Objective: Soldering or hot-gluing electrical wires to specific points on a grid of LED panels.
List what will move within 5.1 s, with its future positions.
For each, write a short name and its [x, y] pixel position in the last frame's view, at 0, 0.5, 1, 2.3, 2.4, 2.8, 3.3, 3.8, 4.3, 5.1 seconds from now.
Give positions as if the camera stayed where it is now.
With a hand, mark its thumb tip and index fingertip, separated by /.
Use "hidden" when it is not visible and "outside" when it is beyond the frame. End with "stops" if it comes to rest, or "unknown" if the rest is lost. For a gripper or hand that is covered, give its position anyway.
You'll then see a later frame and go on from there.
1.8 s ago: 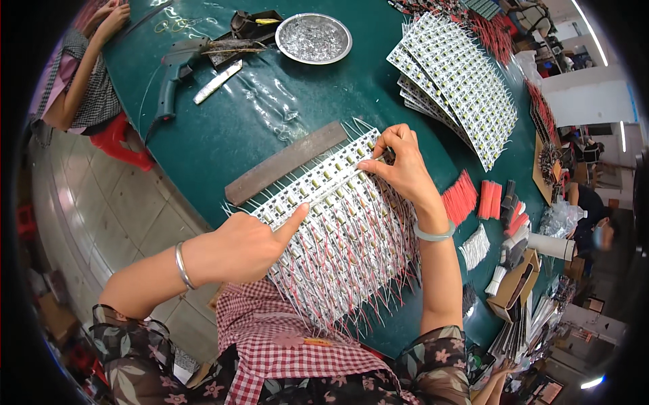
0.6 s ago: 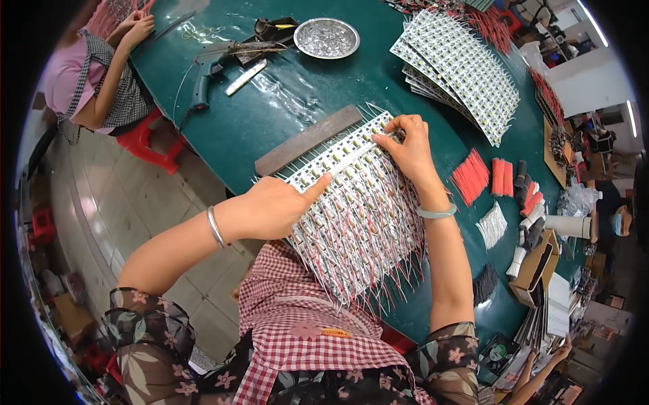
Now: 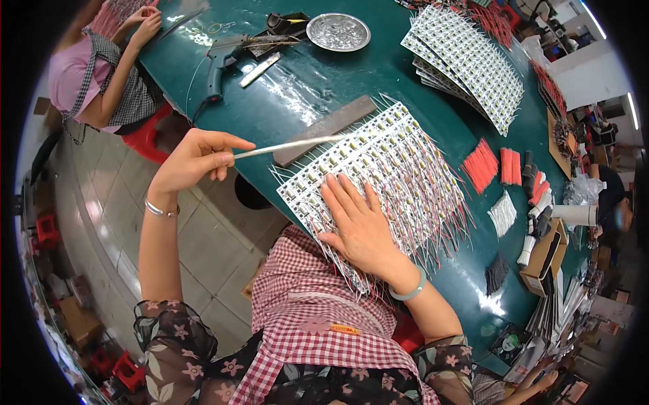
thin white rod: [284, 147] [308, 107] [304, 90] stops
teal soldering gun: [222, 55] [222, 55] [222, 55] [217, 58] [218, 58] [216, 59] [217, 57] [204, 63] [273, 92] [249, 128]
left hand: [234, 154]/[251, 143] [243, 130]/[258, 116] [242, 119]/[249, 104] [215, 78]/[195, 78] [215, 79]/[196, 78] [213, 80]/[195, 77] [216, 79]/[196, 73] [208, 85]/[199, 86] [264, 146]/[270, 125] [267, 187]/[254, 148]
right hand: [322, 238]/[326, 188] [315, 252]/[316, 204] [320, 259]/[318, 217] [405, 143]/[405, 136] [404, 143]/[404, 137] [413, 142]/[410, 133] [425, 147]/[426, 131] [403, 157]/[406, 130] [386, 173]/[388, 147] [364, 215]/[371, 174]

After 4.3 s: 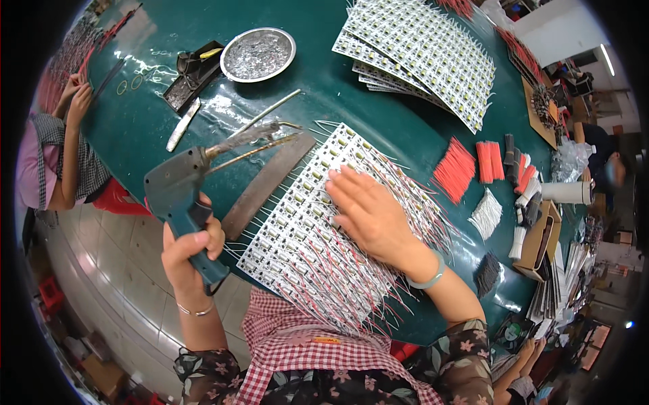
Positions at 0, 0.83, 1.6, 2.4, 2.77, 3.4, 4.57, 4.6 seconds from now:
teal soldering gun: [178, 187] [161, 256] [152, 281] [184, 248] [188, 231] [197, 213] [200, 205] [198, 204]
left hand: [197, 235]/[202, 198] [209, 286]/[190, 238] [197, 302]/[175, 253] [217, 270]/[197, 231] [217, 259]/[195, 220] [226, 248]/[203, 205] [234, 245]/[201, 193] [234, 245]/[202, 194]
right hand: [344, 210]/[339, 184] [329, 256]/[327, 215] [309, 298]/[299, 255] [447, 199]/[453, 190] [439, 196]/[445, 184] [447, 190]/[447, 182] [416, 157]/[415, 152] [411, 156]/[412, 152]

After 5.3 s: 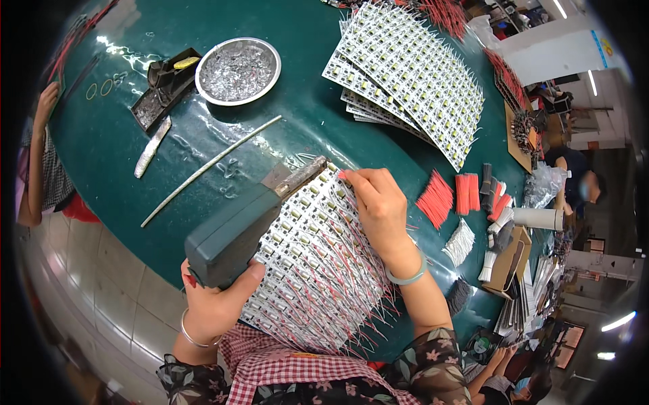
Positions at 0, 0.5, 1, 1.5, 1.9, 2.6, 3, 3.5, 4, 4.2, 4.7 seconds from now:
teal soldering gun: [238, 233] [269, 230] [278, 229] [270, 231] [277, 227] [278, 227] [281, 226] [281, 227] [280, 227] [279, 226] [284, 224]
left hand: [259, 269]/[248, 246] [287, 250]/[275, 236] [293, 247]/[281, 235] [288, 248]/[280, 235] [289, 246]/[281, 233] [290, 247]/[277, 238] [291, 246]/[280, 232] [292, 246]/[278, 237] [290, 248]/[279, 232] stops

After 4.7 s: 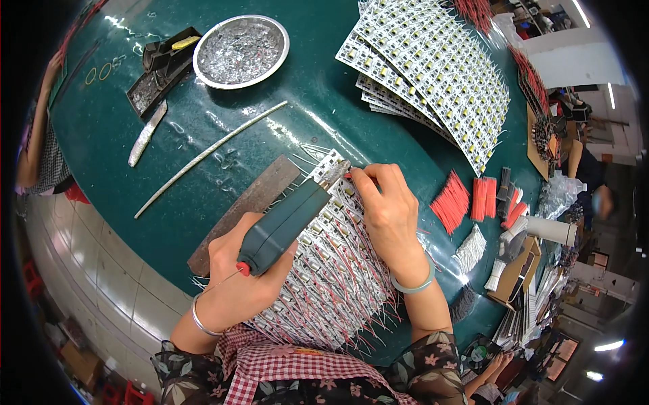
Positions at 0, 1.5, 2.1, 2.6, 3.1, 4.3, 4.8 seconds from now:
teal soldering gun: [285, 223] [251, 238] [251, 240] [266, 237] [272, 239] [270, 235] [257, 247]
small bunch of red wires: [349, 176] [338, 186] [338, 190] [341, 184] stops
left hand: [293, 247]/[280, 230] [270, 263]/[259, 243] [270, 264]/[259, 243] [277, 260]/[266, 244] [279, 259]/[266, 251] [278, 260]/[267, 244] [265, 260]/[250, 238]
right hand: [364, 189]/[358, 171] [352, 202]/[345, 180] [352, 202]/[344, 182] [356, 202]/[348, 179] stops

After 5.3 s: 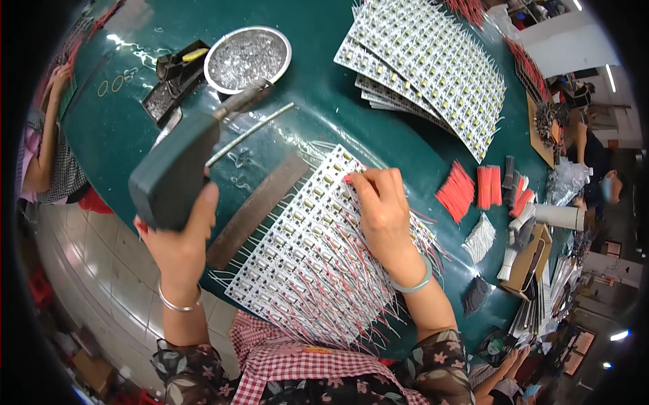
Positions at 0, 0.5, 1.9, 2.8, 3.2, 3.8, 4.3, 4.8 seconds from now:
teal soldering gun: [177, 167] [277, 221] [267, 230] [268, 241] [268, 242] [257, 246] [253, 257] [259, 255]
small bunch of red wires: [348, 179] [348, 179] [350, 181] [340, 192] [339, 191] [340, 191] [331, 206] [330, 204]
left hand: [211, 186]/[198, 169] [287, 247]/[280, 230] [282, 252]/[275, 236] [278, 261]/[269, 250] [278, 262]/[269, 252] [272, 266]/[264, 251] [267, 275]/[258, 258] [270, 273]/[260, 265]
right hand: [362, 195]/[357, 175] [361, 193]/[356, 174] [363, 195]/[356, 175] [353, 203]/[344, 186] [352, 202]/[345, 186] [354, 203]/[346, 185] [344, 215]/[337, 198] [344, 213]/[337, 197]

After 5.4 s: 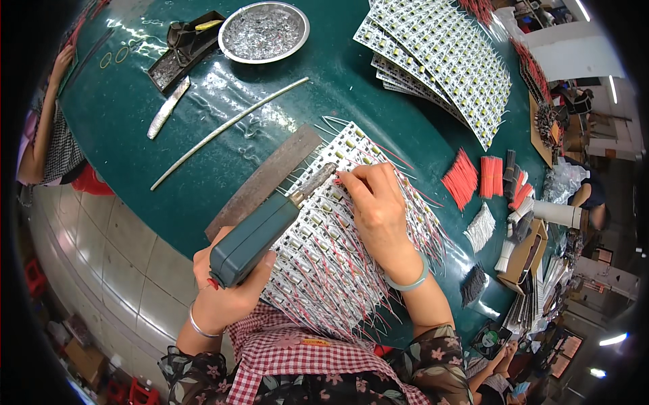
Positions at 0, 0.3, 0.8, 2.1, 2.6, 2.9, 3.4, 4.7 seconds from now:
teal soldering gun: [255, 237] [246, 241] [249, 246] [247, 251] [257, 245] [246, 248] [237, 255] [238, 263]
small bunch of red wires: [339, 179] [335, 188] [330, 193] [330, 191] [328, 191] [329, 191] [325, 201] [319, 204]
left hand: [270, 255]/[262, 237] [264, 260]/[256, 244] [263, 264]/[253, 249] [261, 270]/[253, 251] [267, 266]/[257, 252] [262, 268]/[253, 252] [254, 274]/[243, 258] [253, 279]/[244, 265]
right hand: [352, 190]/[346, 174] [348, 199]/[343, 180] [342, 201]/[335, 186] [346, 203]/[338, 185] [343, 201]/[336, 183] [343, 201]/[336, 183] [342, 209]/[334, 193] [333, 216]/[327, 195]

